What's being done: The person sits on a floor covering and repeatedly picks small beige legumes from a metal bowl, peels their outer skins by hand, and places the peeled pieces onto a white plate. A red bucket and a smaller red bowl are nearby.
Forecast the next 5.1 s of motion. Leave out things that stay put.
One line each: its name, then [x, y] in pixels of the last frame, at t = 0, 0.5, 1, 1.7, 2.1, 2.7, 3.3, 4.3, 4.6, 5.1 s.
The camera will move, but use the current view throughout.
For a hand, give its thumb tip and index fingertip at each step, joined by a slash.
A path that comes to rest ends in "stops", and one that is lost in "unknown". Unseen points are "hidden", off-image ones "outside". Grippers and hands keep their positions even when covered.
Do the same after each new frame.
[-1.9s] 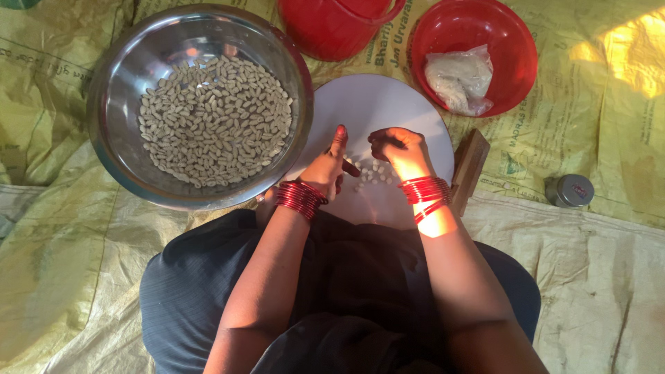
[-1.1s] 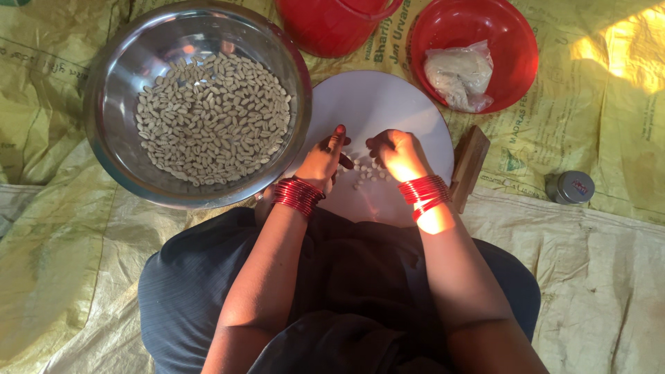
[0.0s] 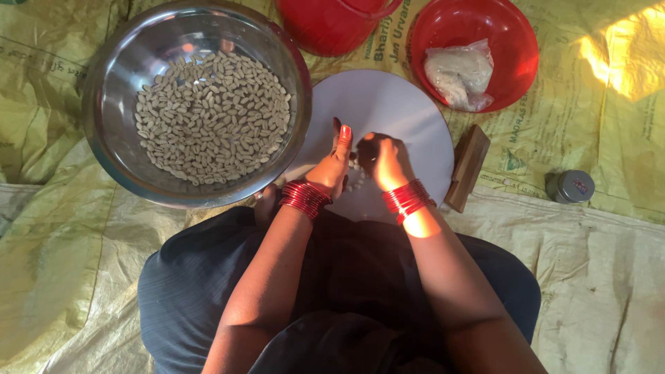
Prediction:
left hand: [346, 128]/[332, 116] [345, 132]/[346, 140] [352, 145]/[355, 152] [352, 146]/[355, 150] [351, 144]/[354, 150] [350, 146]/[352, 151] [336, 125]/[353, 147] [340, 127]/[332, 114] [334, 125]/[331, 118] [344, 125]/[355, 132]
right hand: [371, 138]/[363, 143] [359, 187]/[359, 182] [374, 142]/[373, 139] [387, 131]/[379, 133] [382, 138]/[382, 130] [358, 165]/[349, 162] [371, 172]/[376, 170] [351, 160]/[358, 157] [375, 144]/[381, 142] [377, 144]/[370, 135]

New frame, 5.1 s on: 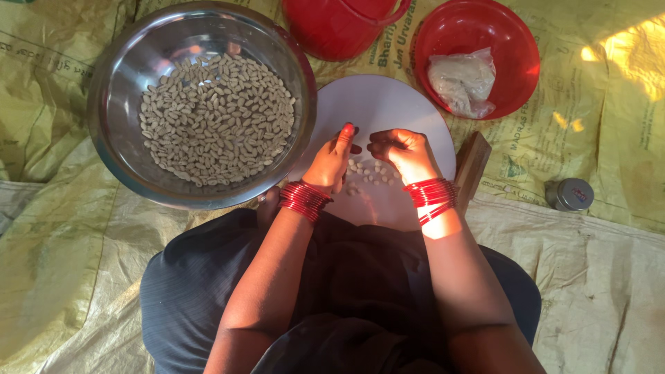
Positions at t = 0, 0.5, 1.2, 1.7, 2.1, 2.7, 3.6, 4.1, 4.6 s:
small beige piece: hidden [409, 122] [391, 135] [392, 134] [398, 133] hidden hidden hidden hidden
left hand: [347, 126]/[358, 133] [356, 142]/[357, 143] [359, 141]/[361, 147] [359, 142]/[362, 146] [359, 140]/[361, 146] [357, 147]/[344, 133] [372, 152]/[375, 163] [375, 153]/[362, 180] [363, 150]/[376, 149]
right hand: [380, 145]/[373, 136] [413, 130]/[419, 123] [396, 135]/[391, 130] [400, 135]/[397, 125] [398, 140]/[398, 126] [390, 160]/[389, 159] [370, 166]/[368, 160] [378, 162]/[378, 156] [403, 143]/[400, 134]

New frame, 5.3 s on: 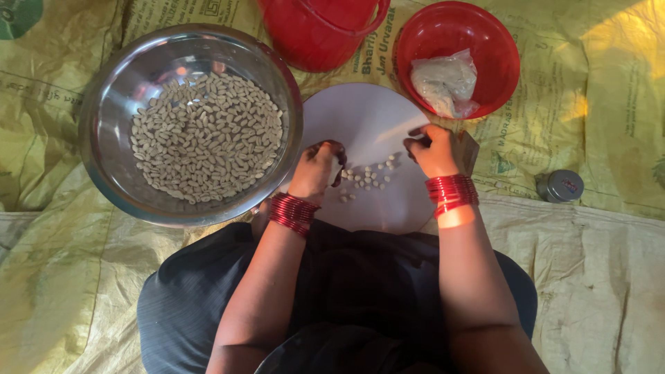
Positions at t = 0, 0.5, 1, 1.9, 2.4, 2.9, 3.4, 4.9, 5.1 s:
small beige piece: hidden hidden [381, 146] [365, 139] [363, 135] [370, 143] [373, 154] hidden hidden
left hand: [333, 143]/[346, 154] [356, 159]/[359, 150] [350, 153]/[358, 148] [364, 150]/[362, 140] [360, 143]/[359, 136] [369, 150]/[372, 134] [366, 158]/[368, 163] [341, 148]/[345, 144] [346, 152]/[340, 161]
right hand: [403, 142]/[407, 136] [393, 166]/[398, 163] [390, 145]/[381, 140] [374, 139]/[371, 135] [375, 141]/[373, 134] [377, 149]/[379, 138] [372, 159]/[368, 132] [373, 157]/[366, 153] [367, 156]/[365, 154]

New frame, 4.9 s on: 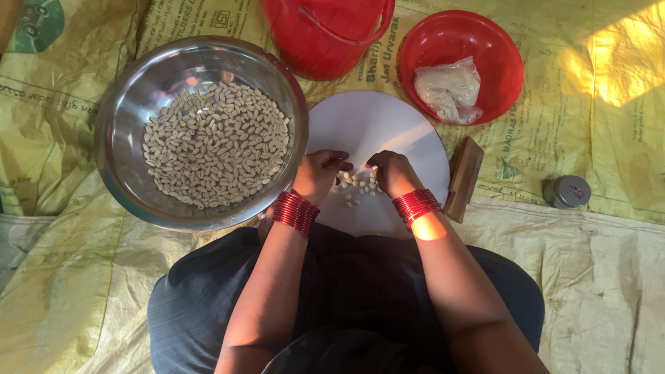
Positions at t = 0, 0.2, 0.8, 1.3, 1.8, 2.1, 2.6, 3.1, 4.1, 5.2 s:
left hand: [343, 158]/[347, 155] [348, 162]/[343, 170] [342, 176]/[335, 175] [338, 177]/[330, 173] [319, 140]/[331, 137] [319, 145]/[326, 138] [361, 162]/[355, 158] [339, 141]/[342, 133] [375, 166]/[382, 163] [344, 159]/[343, 161]
right hand: [375, 167]/[368, 163] [369, 166]/[367, 164] [365, 177]/[367, 168] [372, 175]/[362, 172] [349, 187]/[336, 172] [349, 196]/[346, 185] [379, 146]/[368, 148] [381, 146]/[375, 139] [377, 167]/[381, 141] [389, 153]/[382, 153]

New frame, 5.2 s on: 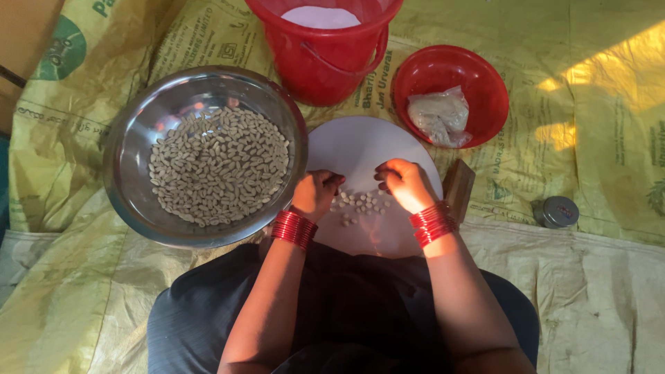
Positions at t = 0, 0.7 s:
left hand: [341, 178]/[340, 180] [335, 193]/[337, 190]
right hand: [385, 173]/[378, 173] [372, 190]/[366, 186]

